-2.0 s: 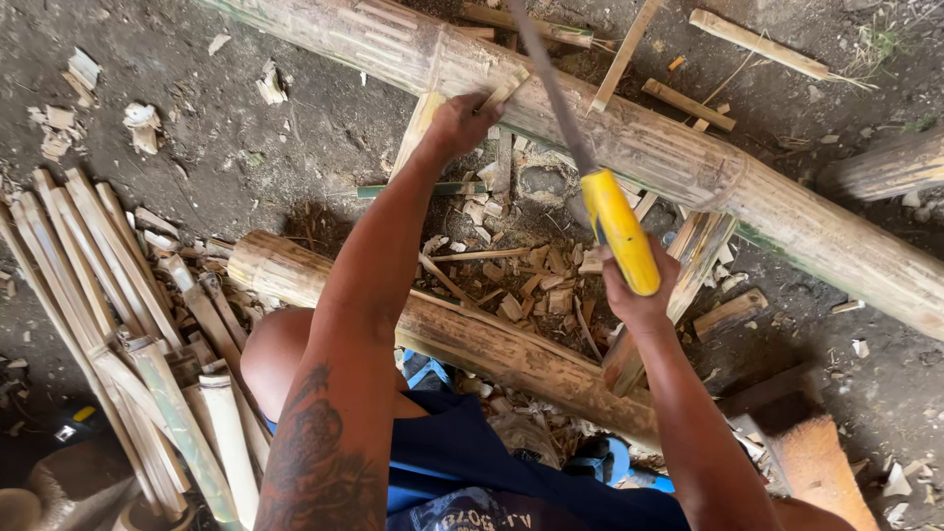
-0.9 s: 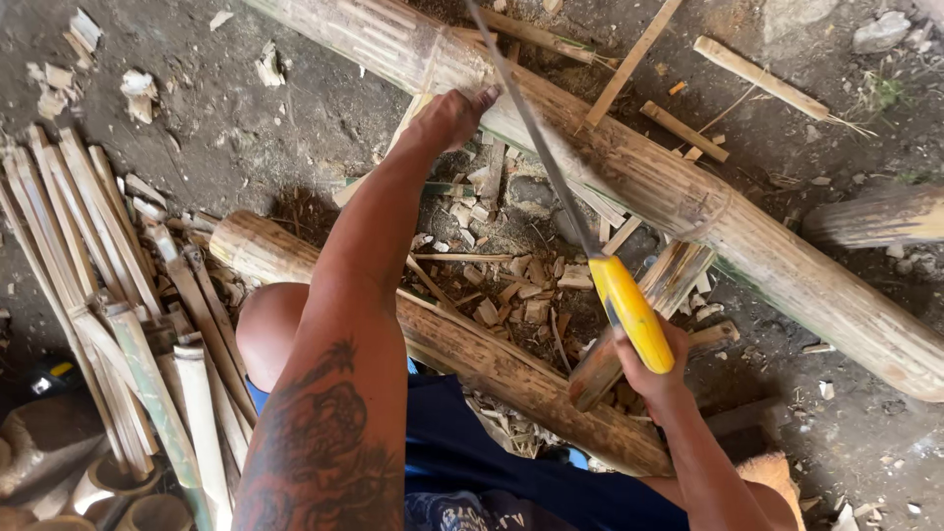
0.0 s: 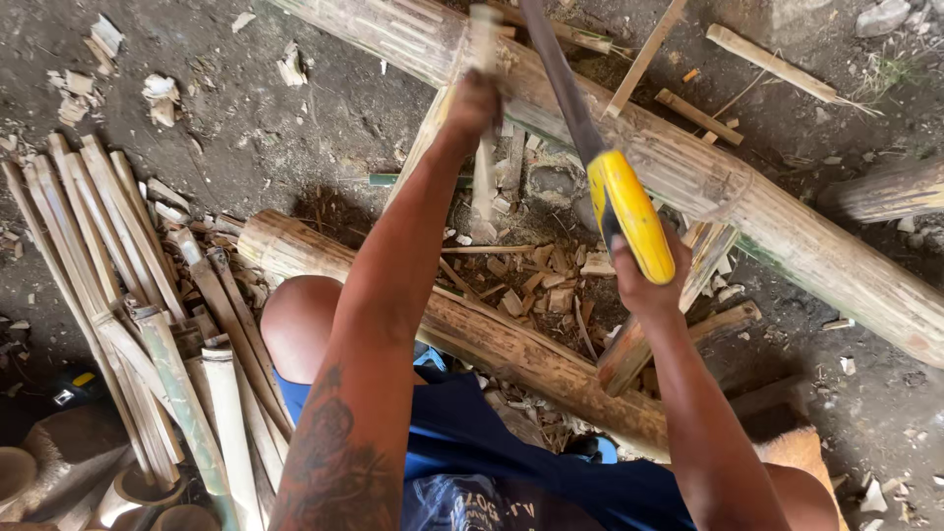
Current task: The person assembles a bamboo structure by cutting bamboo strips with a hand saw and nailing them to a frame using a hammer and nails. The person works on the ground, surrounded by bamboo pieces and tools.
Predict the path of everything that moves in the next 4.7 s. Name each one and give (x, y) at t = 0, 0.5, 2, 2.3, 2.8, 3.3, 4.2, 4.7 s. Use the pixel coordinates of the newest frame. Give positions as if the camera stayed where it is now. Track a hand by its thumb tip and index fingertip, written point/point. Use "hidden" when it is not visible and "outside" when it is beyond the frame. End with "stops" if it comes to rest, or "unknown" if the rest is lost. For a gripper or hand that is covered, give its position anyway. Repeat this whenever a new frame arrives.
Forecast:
hand saw with yellow handle: (593, 153) (577, 173) (575, 213) (622, 278) (561, 142) (583, 162) (548, 120) (548, 95)
thin flat bamboo strip: (484, 118) (447, 117) (443, 139) (444, 145) (439, 142) (523, 75) (536, 70) (561, 67)
left hand: (490, 68)/(499, 85) (427, 128)/(422, 123) (505, 93)/(482, 87) (503, 102)/(479, 96) (498, 96)/(477, 90) (504, 78)/(504, 99) (515, 80)/(489, 116) (520, 86)/(496, 122)
right hand: (619, 238)/(620, 230) (593, 255)/(593, 245) (589, 275)/(588, 268) (648, 349)/(648, 334) (589, 231)/(590, 229) (602, 247)/(602, 234) (568, 211)/(569, 211) (572, 173)/(580, 158)

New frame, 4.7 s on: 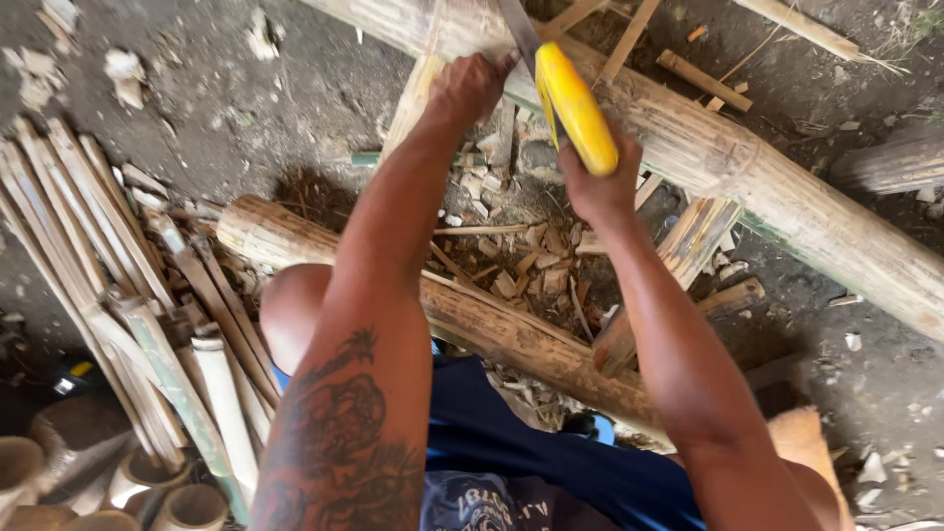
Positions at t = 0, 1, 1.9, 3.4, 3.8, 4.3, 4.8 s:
thin flat bamboo strip: (558, 25) (576, 364) (503, 382) (475, 397) (471, 398) (472, 404) (466, 410)
claw hammer with red and black handle: hidden (692, 442) (667, 485) (503, 499) (483, 485) (486, 521) (485, 482)
left hand: (513, 50)/(489, 91) (519, 391)/(542, 371) (522, 507)/(523, 500) (443, 408)/(450, 404) (443, 407)/(447, 400) (443, 403)/(452, 397) (447, 409)/(448, 392)
right hand: (571, 145)/(580, 128) (687, 460)/(703, 436) (650, 514)/(664, 501) (504, 527)/(509, 509) (488, 512)/(495, 502) outside/(491, 518) (493, 520)/(503, 509)

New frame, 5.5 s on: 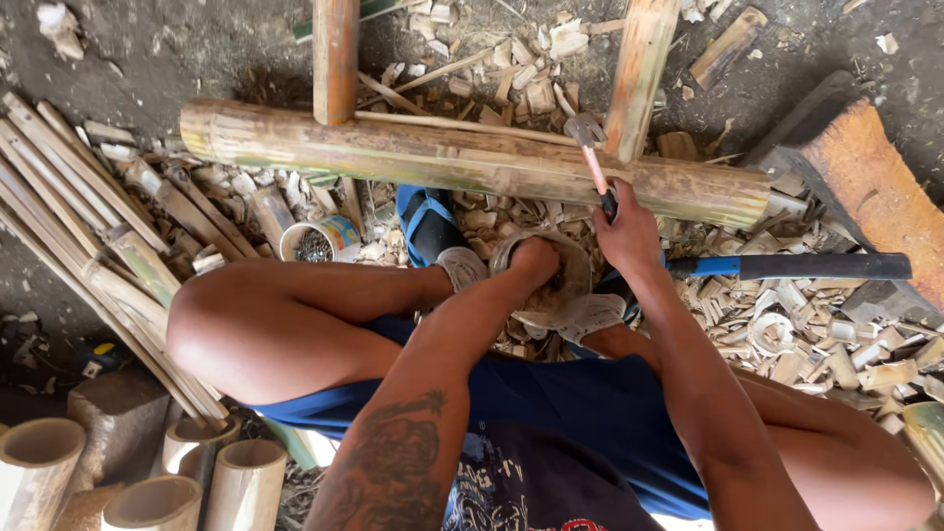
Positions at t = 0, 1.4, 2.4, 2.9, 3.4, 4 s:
claw hammer with red and black handle: (602, 183) (590, 170) (583, 194) (574, 185) (569, 191) (586, 176)
left hand: (538, 267)/(536, 263) (538, 262)/(539, 262) (510, 141)/(508, 139) (512, 145)/(510, 143) (512, 149)/(511, 145) (518, 158)/(519, 144)
right hand: (594, 210)/(611, 180) (573, 193)/(585, 175) (573, 214)/(583, 195) (572, 205)/(575, 185) (573, 208)/(578, 204) (585, 191)/(593, 193)

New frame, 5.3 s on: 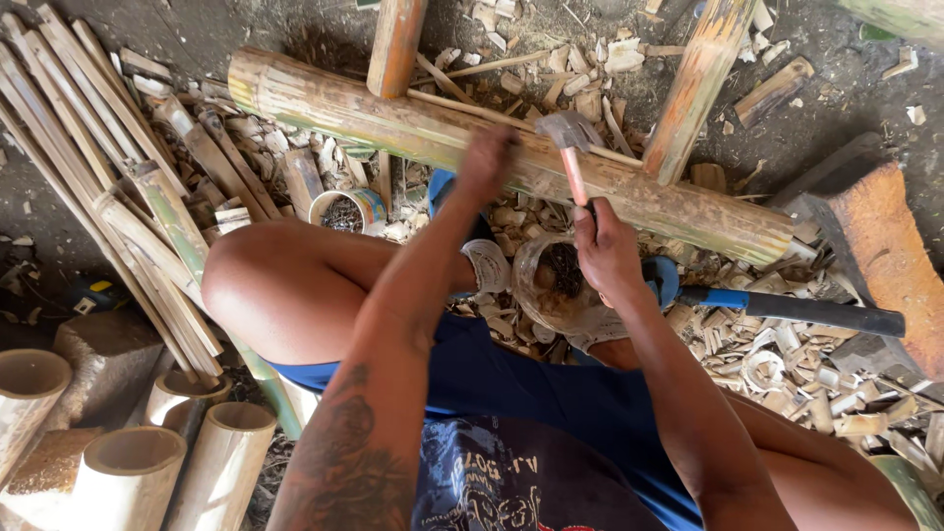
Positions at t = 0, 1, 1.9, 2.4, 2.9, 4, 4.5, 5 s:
thin flat bamboo strip: (528, 153) (556, 144) (570, 149) (714, 50) (661, 40) (704, 51) (696, 65) (691, 57)
claw hammer with red and black handle: (578, 189) (612, 199) (687, 177) (745, 149) outside outside outside outside
left hand: (519, 145)/(518, 136) (556, 150)/(559, 144) (567, 143)/(590, 131) (692, 142)/(695, 118) (645, 112)/(637, 88) (670, 119)/(667, 107) (662, 122)/(666, 94) (663, 134)/(662, 101)
right hand: (578, 210)/(587, 215) (606, 218)/(614, 219) (669, 198)/(676, 198) (695, 162)/(708, 159) (784, 6)/outside outside outside outside

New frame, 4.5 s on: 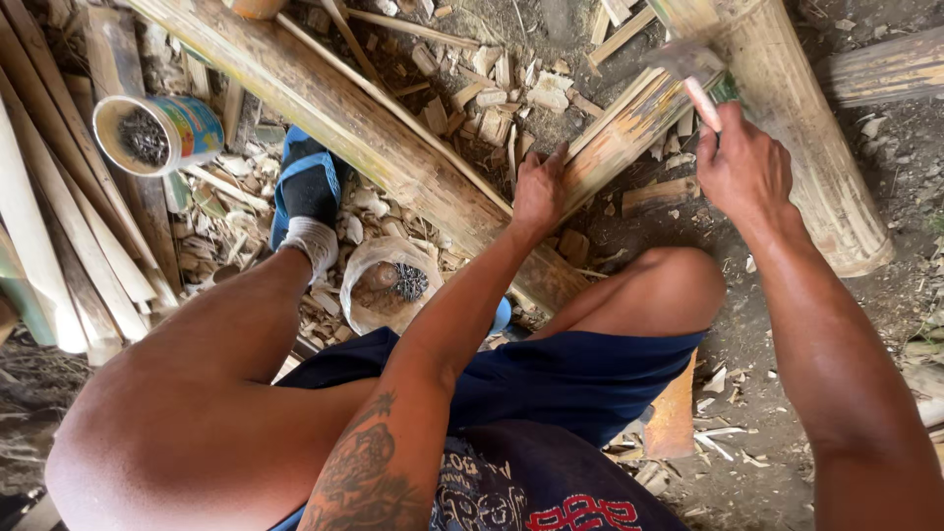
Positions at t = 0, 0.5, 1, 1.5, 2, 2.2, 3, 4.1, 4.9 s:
thin flat bamboo strip: (602, 124) (601, 110) (585, 127) (580, 107) (575, 114) (578, 113) (591, 129) (622, 98) (588, 117)
claw hammer with red and black handle: (711, 118) (722, 92) (700, 103) (558, 113) (465, 59) (523, 116) (514, 99) (730, 83) (706, 101)
left hand: (550, 165)/(565, 136) (546, 175)/(558, 140) (581, 164)/(552, 127) (613, 158)/(581, 113) (594, 160)/(587, 103) (602, 162)/(588, 116) (613, 171)/(584, 133) (615, 183)/(592, 96) outside
right hand: (706, 127)/(723, 119) (714, 112)/(731, 108) (698, 116)/(710, 97) (557, 118)/(537, 103) (464, 70)/(461, 71) (495, 103)/(501, 109) (516, 120)/(510, 119) (734, 107)/(742, 63) (699, 115)/(715, 82)

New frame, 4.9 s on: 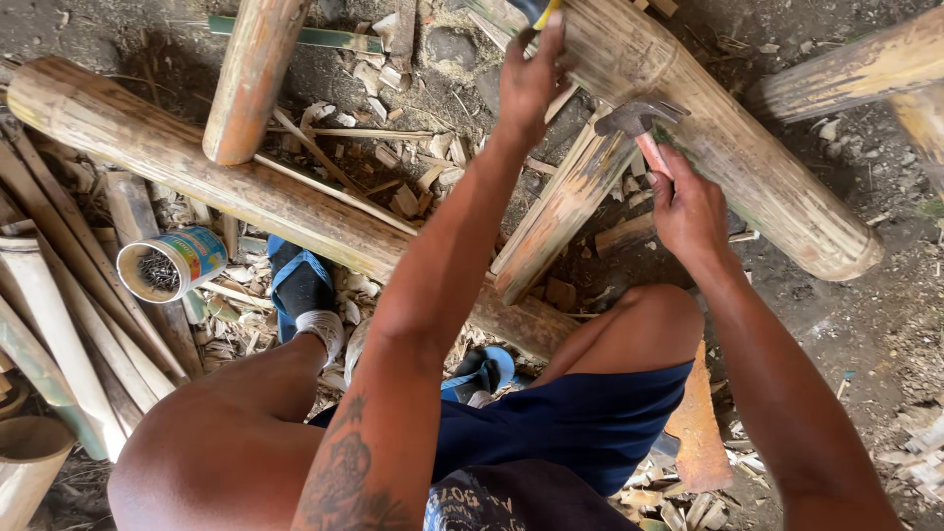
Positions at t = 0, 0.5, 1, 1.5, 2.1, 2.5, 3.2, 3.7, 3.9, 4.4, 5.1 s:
thin flat bamboo strip: (549, 189) (549, 189) (557, 194) (550, 195) (551, 192) (548, 192) (538, 192) (534, 205) (542, 198) (533, 201) (520, 213)
claw hammer with red and black handle: (656, 162) (660, 136) (642, 130) (624, 124) hidden hidden (556, 88) (497, 90) (506, 90) (491, 77) (537, 138)
left hand: (559, 35)/(535, 35) (503, 64)/(496, 55) (599, 219)/(569, 178) (597, 219)/(567, 182) (604, 223)/(565, 178) (602, 221)/(563, 178) (576, 225)/(531, 170) (545, 274)/(509, 237) (547, 275)/(512, 238) (545, 277)/(509, 243) (535, 278)/(499, 241)
right hand: (652, 175)/(661, 144) (664, 147)/(659, 102) unknown

